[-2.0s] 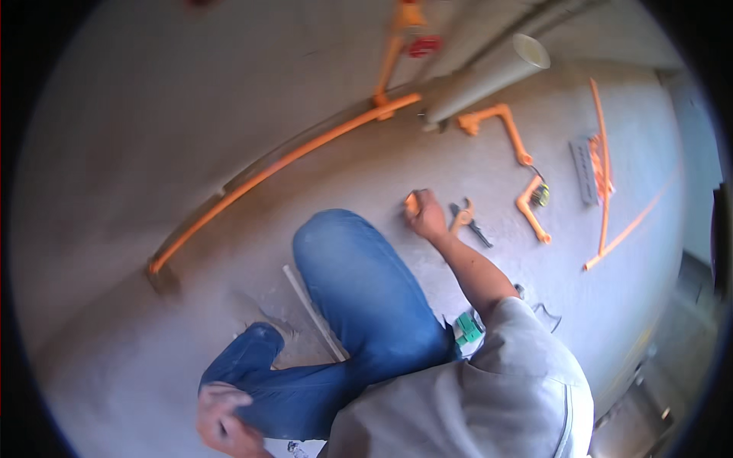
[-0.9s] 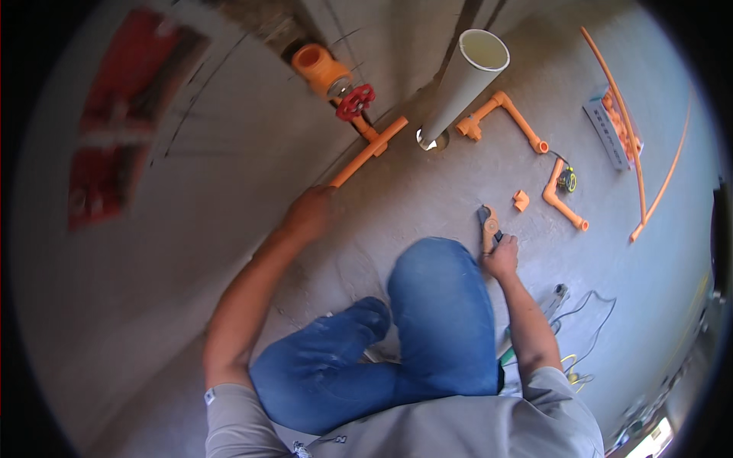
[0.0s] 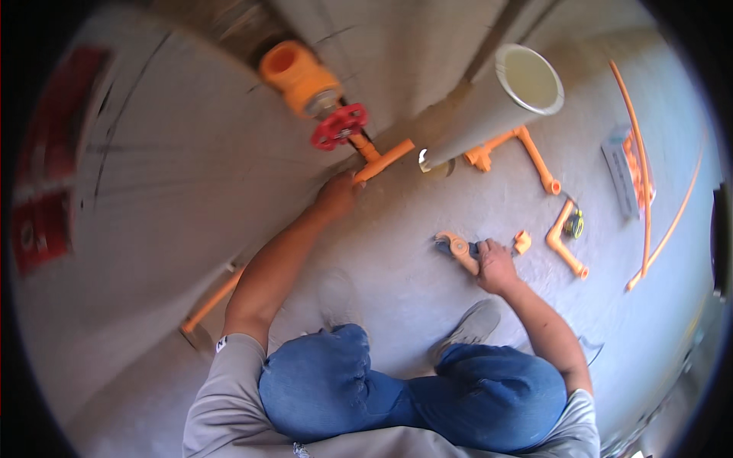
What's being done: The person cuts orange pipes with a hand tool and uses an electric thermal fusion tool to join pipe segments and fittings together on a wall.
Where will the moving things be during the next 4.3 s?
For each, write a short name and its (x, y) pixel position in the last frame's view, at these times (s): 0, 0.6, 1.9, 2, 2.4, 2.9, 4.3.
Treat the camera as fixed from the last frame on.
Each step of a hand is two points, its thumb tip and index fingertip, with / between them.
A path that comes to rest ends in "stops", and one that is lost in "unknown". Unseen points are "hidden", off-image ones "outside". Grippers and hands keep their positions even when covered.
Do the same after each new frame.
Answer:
orange and black pipe cutter: (462, 250) (471, 252) (467, 252) (466, 251) (466, 252) (465, 252) (396, 204)
long orange pipe: (229, 286) (276, 239) (261, 257) (259, 256) (264, 254) (285, 237) (277, 251)
left hand: (363, 178)/(354, 172) (368, 169)/(355, 168) (368, 168)/(359, 176) (368, 168)/(360, 174) (369, 168)/(362, 170) (368, 171)/(361, 174) (369, 181)/(369, 170)
right hand: (481, 267)/(482, 248) (488, 270)/(489, 248) (485, 270)/(485, 251) (484, 270)/(484, 251) (483, 271)/(484, 252) (482, 271)/(482, 249) (395, 225)/(402, 219)

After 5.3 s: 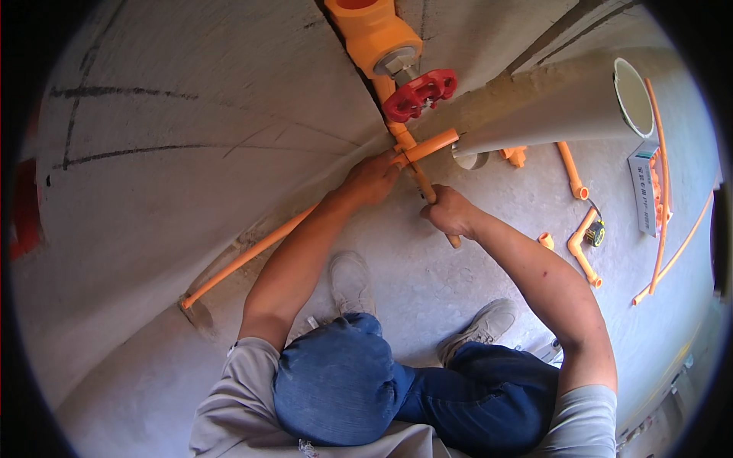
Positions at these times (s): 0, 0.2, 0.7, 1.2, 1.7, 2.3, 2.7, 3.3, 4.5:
orange and black pipe cutter: (423, 183) (430, 181) (452, 181) (454, 176) (455, 183) (454, 182) (456, 178) (527, 238) (505, 266)
long orange pipe: (286, 228) (288, 224) (279, 235) (261, 250) (234, 282) (227, 286) (225, 287) (329, 202) (293, 221)
short orange pipe offcut: hidden hidden hidden hidden hidden hidden hidden (493, 194) (569, 223)
left hand: (398, 162)/(395, 152) (396, 160)/(394, 151) (394, 161)/(392, 152) (391, 158)/(388, 151) (416, 152)/(396, 144) (422, 148)/(408, 135) (423, 145)/(410, 133) (491, 206)/(483, 195) (398, 163)/(390, 144)
right hand: (426, 209)/(430, 199) (423, 209)/(426, 196) (423, 210)/(426, 199) (427, 210)/(428, 199) (425, 209)/(426, 202) (421, 203)/(422, 195) (426, 203)/(428, 200) (474, 255)/(473, 232) (428, 164)/(427, 146)

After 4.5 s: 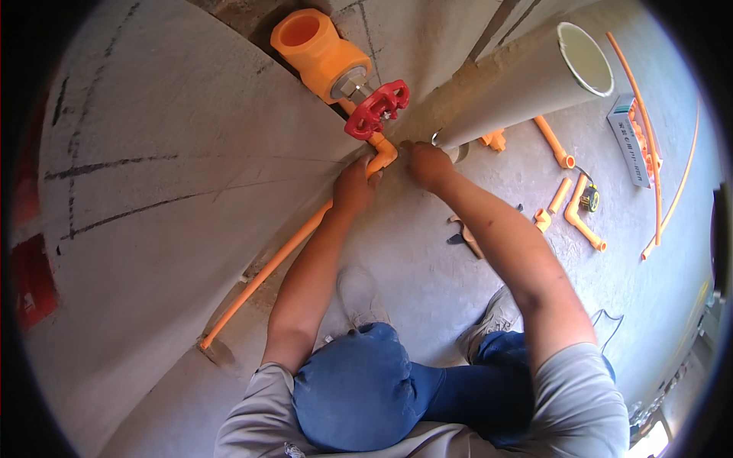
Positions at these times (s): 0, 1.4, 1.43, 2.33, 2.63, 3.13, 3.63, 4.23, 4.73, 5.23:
long orange pipe: (291, 246) (288, 244) (288, 243) (291, 245) (302, 234) (283, 256) (281, 253) (279, 250) (284, 252) (294, 250)
short orange pipe offcut: (559, 196) (559, 196) (559, 196) (559, 196) (559, 196) (553, 185) (441, 226) (351, 202) (353, 204) (361, 214)
left hand: (381, 170)/(371, 153) (382, 168)/(372, 158) (382, 168)/(372, 158) (347, 193)/(335, 169) (373, 217)/(370, 200) (332, 208)/(320, 183) (334, 203)/(325, 188) (336, 197)/(328, 183) (347, 197)/(336, 181) (377, 160)/(370, 149)
right hand: (411, 166)/(407, 148) (391, 149)/(393, 140) (391, 148)/(393, 140) (503, 213)/(488, 203) (551, 207)/(562, 207) (543, 187)/(551, 200) (461, 240)/(463, 232) (363, 215)/(369, 207) (364, 217)/(371, 209) (390, 164)/(403, 136)

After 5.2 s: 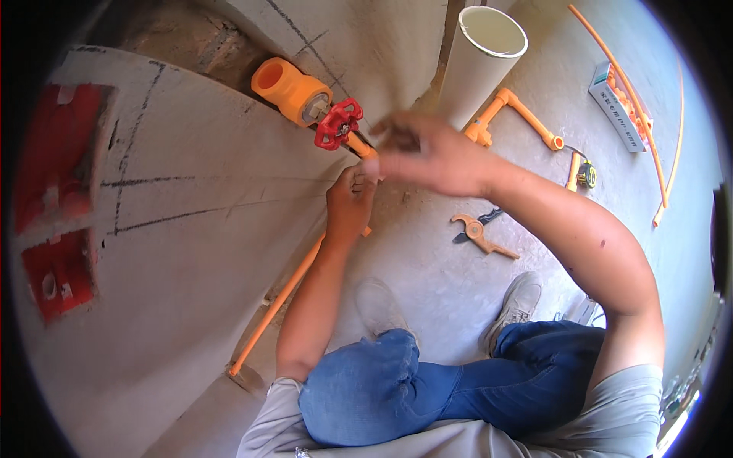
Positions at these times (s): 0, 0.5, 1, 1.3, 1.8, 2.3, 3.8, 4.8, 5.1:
long orange pipe: (306, 263) (306, 266) (307, 265) (333, 257) (422, 232) stops
orange pipe assembly with red valve: (329, 119) (343, 120) (394, 134) (456, 215) (385, 200) (401, 203) (325, 309) (375, 290) (578, 161)
green pipe fusion welder: (586, 311) (586, 311) (586, 311) (586, 311) (586, 311) (586, 311) (454, 262) stops
left hand: (372, 173)/(365, 165) (367, 200)/(355, 188) (364, 203)/(352, 189) (419, 211)/(397, 157) (437, 194)/(435, 191) (457, 203)/(451, 200) (357, 294)/(345, 308) (453, 281)/(421, 291) (611, 183)/(590, 193)
right hand: (366, 168)/(383, 146) (345, 128)/(353, 149) (409, 151)/(424, 160) (473, 271)/(470, 263) (646, 261)/(648, 244) (534, 369)/(532, 370) (466, 271)/(474, 246) (547, 264)/(551, 231) (508, 303)/(487, 255)

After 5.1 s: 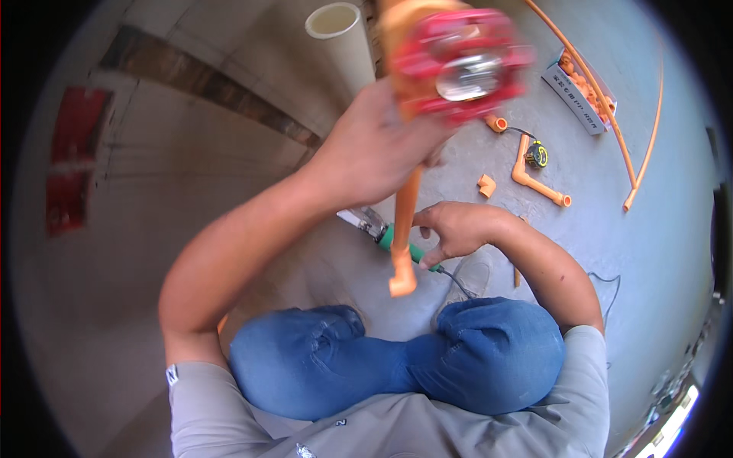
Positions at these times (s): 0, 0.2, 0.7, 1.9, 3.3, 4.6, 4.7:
orange pipe assembly with red valve: (421, 103) (479, 90) (563, 247) (470, 206) (480, 207) (482, 213) (482, 214)
green pipe fusion welder: (387, 237) (387, 237) (387, 237) (387, 237) (386, 215) (384, 195) (383, 194)
left hand: (454, 112)/(437, 128) (518, 111)/(499, 112) (563, 256)/(561, 234) (373, 324)/(380, 308) (409, 241)/(423, 245) (409, 212)/(425, 214) (409, 208)/(425, 211)
right hand: (424, 267)/(406, 223) (416, 248)/(418, 226) (493, 217)/(485, 193) (381, 179)/(377, 152) (410, 173)/(408, 144) stops

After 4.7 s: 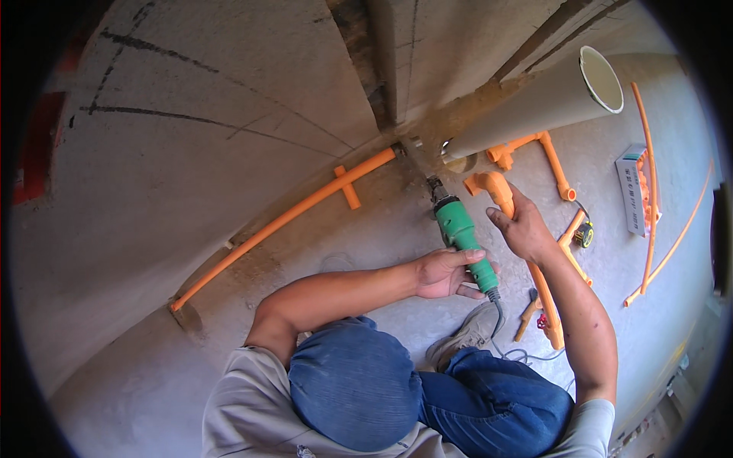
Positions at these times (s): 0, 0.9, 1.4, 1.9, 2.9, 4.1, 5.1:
orange pipe assembly with red valve: (541, 282) (508, 249) (502, 258) (498, 259) (489, 247) stops
left hand: (477, 247)/(489, 255) (470, 266)/(488, 272) (474, 281)/(491, 288) (477, 284)/(493, 293) (477, 287)/(489, 292) (483, 288)/(492, 295) (483, 287)/(495, 292)
right hand: (491, 209)/(496, 178) (449, 161)/(456, 137) (449, 165)/(460, 148) (452, 175)/(461, 159) (444, 162)/(449, 167) (439, 162)/(449, 153) (436, 163)/(451, 145)

